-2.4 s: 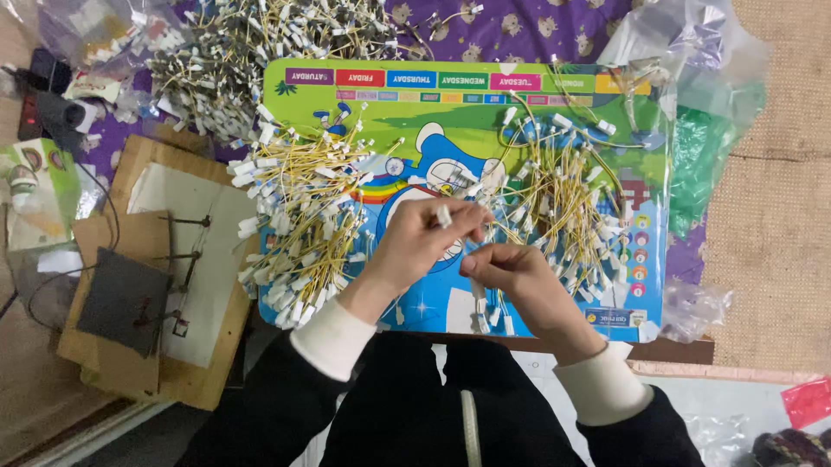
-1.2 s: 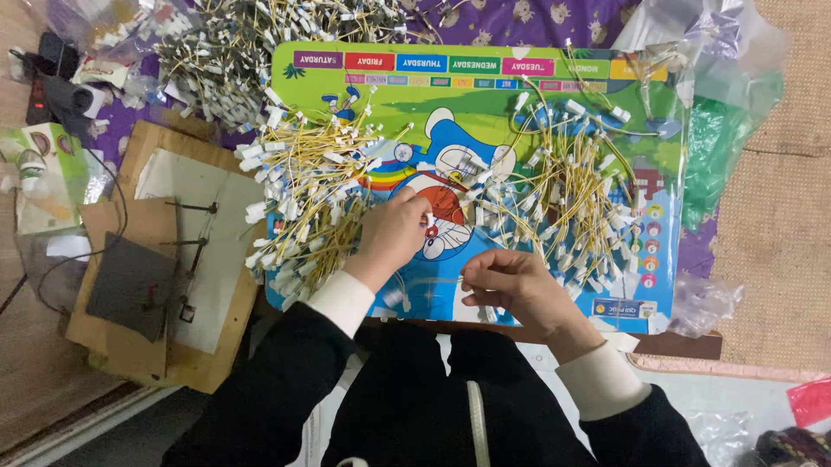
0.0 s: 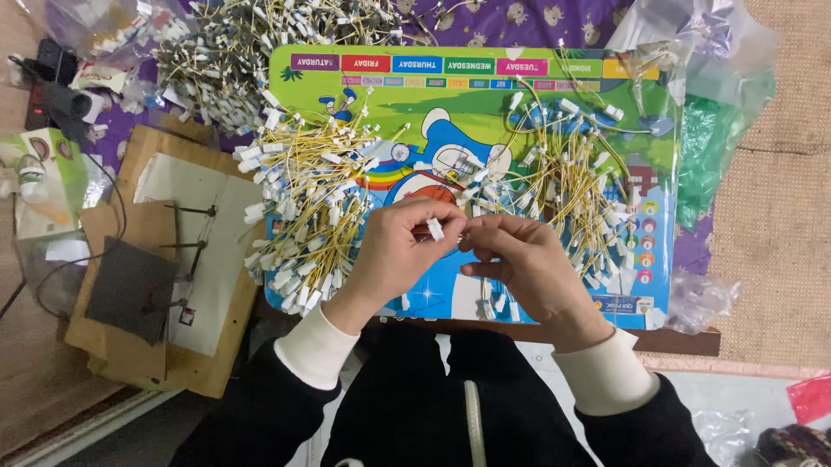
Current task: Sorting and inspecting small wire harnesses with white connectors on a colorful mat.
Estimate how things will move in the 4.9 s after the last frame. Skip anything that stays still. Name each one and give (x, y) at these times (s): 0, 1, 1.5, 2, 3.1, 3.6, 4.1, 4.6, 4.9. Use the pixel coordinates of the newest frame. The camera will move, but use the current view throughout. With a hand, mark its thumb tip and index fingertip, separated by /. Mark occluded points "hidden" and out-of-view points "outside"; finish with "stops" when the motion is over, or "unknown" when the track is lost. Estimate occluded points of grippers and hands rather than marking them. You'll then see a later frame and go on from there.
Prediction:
white connector tool with dark red leads: (434, 230) (436, 251) (442, 268) (441, 266) (452, 252) (348, 131) (439, 205) (428, 195) (432, 201)
yellow wire harness with white connectors: (482, 266) (483, 268) (484, 268) (486, 269) (470, 268) (356, 143) hidden hidden hidden
yellow wire harness with white connectors: hidden hidden hidden hidden hidden (602, 201) (591, 226) (506, 244) (488, 246)
left hand: (461, 221)/(465, 222) (462, 223)/(475, 221) (459, 230)/(480, 234) (465, 232)/(486, 233) (457, 255)/(461, 234) (360, 150)/(350, 125) (427, 209)/(439, 202) (421, 201)/(430, 194) (422, 205)/(429, 199)
right hand: (466, 229)/(458, 232) (474, 226)/(467, 234) (472, 234)/(465, 244) (475, 236)/(468, 245) (461, 251)/(456, 258) (586, 198)/(594, 195) (593, 211)/(592, 194) (520, 231)/(514, 231) (497, 233)/(496, 236)

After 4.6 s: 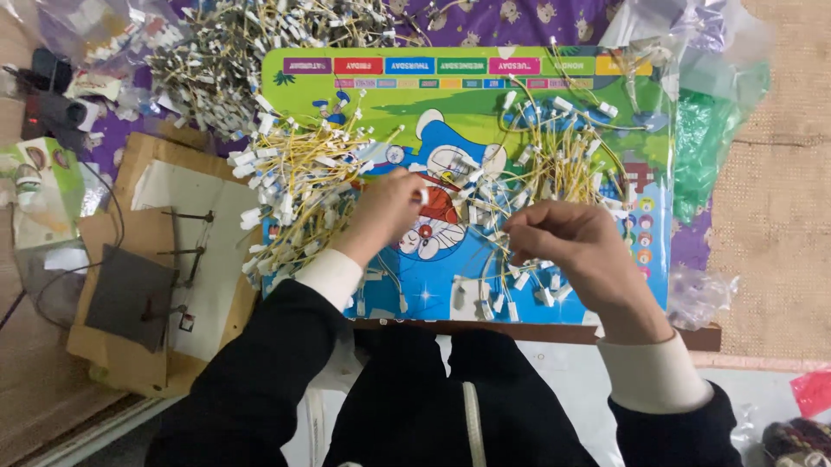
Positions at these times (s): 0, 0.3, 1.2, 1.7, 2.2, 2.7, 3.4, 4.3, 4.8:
white connector tool with dark red leads: (423, 197) (427, 203) (440, 234) (439, 265) (440, 266) (441, 259) (461, 249) (415, 223) (426, 215)
yellow wire harness with white connectors: (500, 246) (483, 248) (482, 251) (479, 264) (483, 265) (480, 264) (473, 265) hidden hidden
left hand: (416, 203)/(425, 196) (417, 207)/(425, 201) (468, 224)/(477, 220) (458, 235)/(471, 240) (464, 233)/(480, 234) (467, 233)/(484, 231) (466, 250)/(472, 229) (408, 229)/(414, 223) (422, 224)/(427, 212)
right hand: (513, 233)/(508, 232) (491, 235)/(490, 238) (483, 229)/(488, 203) (478, 237)/(472, 242) (479, 238)/(473, 245) (477, 235)/(471, 244) (467, 245)/(462, 249) (478, 253)/(475, 248) (505, 233)/(498, 228)

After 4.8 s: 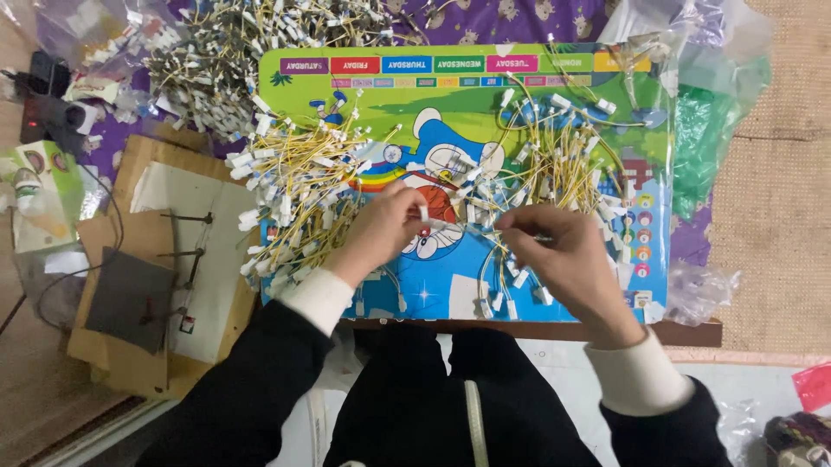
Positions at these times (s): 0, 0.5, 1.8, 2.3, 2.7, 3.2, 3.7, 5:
white connector tool with dark red leads: (423, 214) (445, 233) (436, 249) (446, 272) (440, 262) (460, 258) (331, 151) (432, 227)
yellow wire harness with white connectors: (492, 244) (481, 268) (480, 268) (479, 273) (481, 274) (472, 268) (350, 153) hidden
yellow wire harness with white connectors: hidden hidden hidden hidden hidden hidden (544, 220) (462, 287)
left hand: (420, 223)/(424, 211) (464, 219)/(471, 217) (467, 236)/(473, 239) (463, 246)/(473, 251) (475, 258)/(485, 248) (467, 261)/(477, 236) (351, 152)/(356, 143) (428, 233)/(435, 226)
right hand: (502, 230)/(494, 226) (470, 225)/(466, 236) (478, 242)/(477, 215) (476, 249)/(473, 252) (479, 250)/(477, 255) (470, 252)/(467, 255) (551, 218)/(542, 212) (472, 270)/(471, 276)

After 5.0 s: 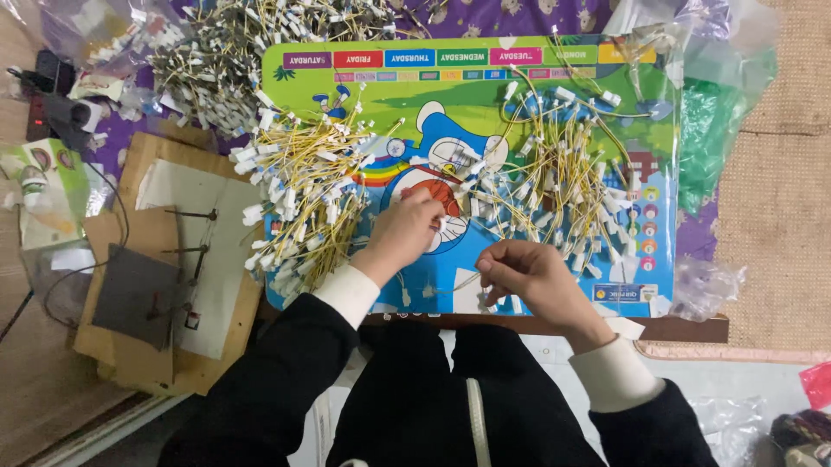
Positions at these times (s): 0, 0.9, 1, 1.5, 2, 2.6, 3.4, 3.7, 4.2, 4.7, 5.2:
white connector tool with dark red leads: (436, 223) (440, 220) (446, 218) (451, 230) (449, 253) (448, 255) (454, 230) (330, 141) (428, 209) (421, 206) (435, 220)
yellow wire harness with white connectors: (467, 282) (470, 262) (478, 257) (484, 261) (485, 264) (486, 266) (456, 238) (352, 144) hidden hidden hidden
yellow wire harness with white connectors: hidden hidden hidden hidden hidden hidden hidden (601, 147) (604, 158) (609, 215) (486, 244)
left hand: (432, 229)/(440, 221) (435, 228)/(432, 218) (450, 231)/(451, 220) (469, 225)/(472, 221) (470, 228)/(477, 233) (468, 234)/(479, 231) (452, 234)/(457, 223) (357, 142)/(355, 132) (414, 213)/(425, 204) (419, 213)/(422, 205) (455, 217)/(469, 187)
right hand: (478, 265)/(476, 270) (472, 242)/(471, 252) (470, 233)/(468, 242) (476, 226)/(474, 234) (481, 229)/(477, 236) (479, 230)/(475, 239) (479, 226)/(471, 236) (591, 148)/(594, 141) (617, 141)/(621, 158) (604, 207)/(604, 207) (485, 232)/(487, 221)

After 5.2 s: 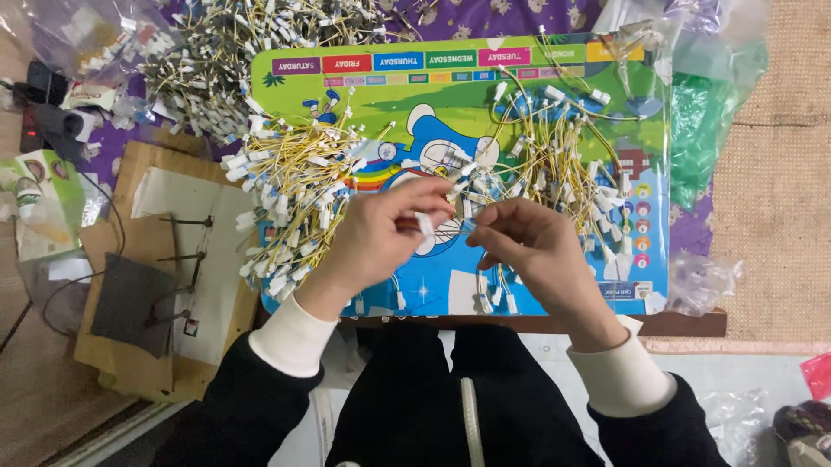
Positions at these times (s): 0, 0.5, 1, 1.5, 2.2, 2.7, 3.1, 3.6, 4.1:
white connector tool with dark red leads: (425, 224) (447, 265) (445, 261) (390, 208) (410, 221) (418, 226) (431, 224) (451, 244) (439, 246)
yellow wire harness with white connectors: (476, 246) (476, 258) (479, 261) stops
left hand: (444, 221)/(457, 190) (451, 231)/(481, 206) (445, 229)/(477, 227) (405, 200)/(415, 196) (414, 228)/(426, 221) (408, 231)/(417, 219) (451, 225)/(449, 216) (471, 223)/(484, 221) (476, 229)/(488, 220)
right hand: (475, 235)/(477, 224) (466, 238)/(468, 239) (466, 230)/(467, 236) (486, 224)/(486, 233) (496, 225)/(494, 232) (497, 226)/(494, 231) (488, 227)/(484, 232) (483, 226)/(477, 230) (478, 229)/(474, 236)

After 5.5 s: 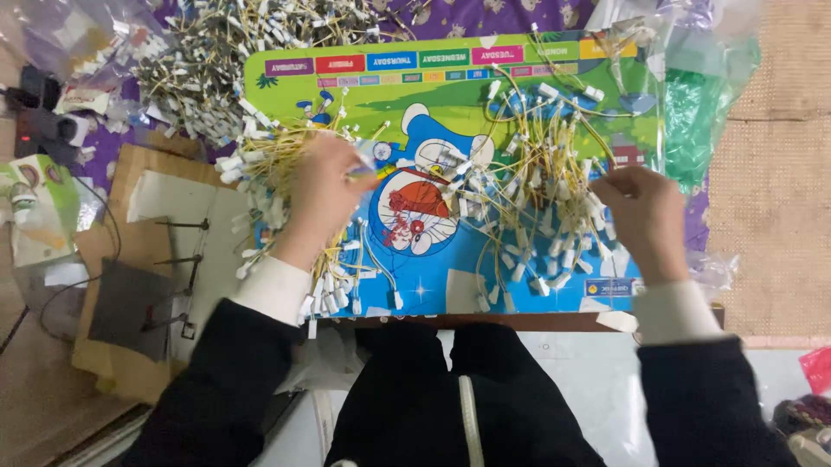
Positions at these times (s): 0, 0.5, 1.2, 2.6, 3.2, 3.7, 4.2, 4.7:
white connector tool with dark red leads: (357, 174) (420, 214) (447, 221) (441, 257) (441, 237) (450, 239) (406, 197) (367, 172)
yellow wire harness with white connectors: (592, 197) (507, 229) (472, 258) (477, 266) (473, 266) (467, 263) (398, 210) (354, 186)
left hand: (377, 176)/(373, 167) (413, 222)/(421, 210) (450, 223)/(457, 216) (445, 231)/(466, 242) (441, 239)/(462, 211) (457, 255)/(461, 223) (415, 205)/(410, 193) (376, 185)/(371, 178)
right hand: (593, 184)/(599, 180) (517, 226)/(512, 219) (462, 220)/(459, 220) (468, 234)/(463, 239) (467, 235)/(460, 240) (460, 241)/(454, 251) (502, 226)/(492, 220) (599, 162)/(601, 159)

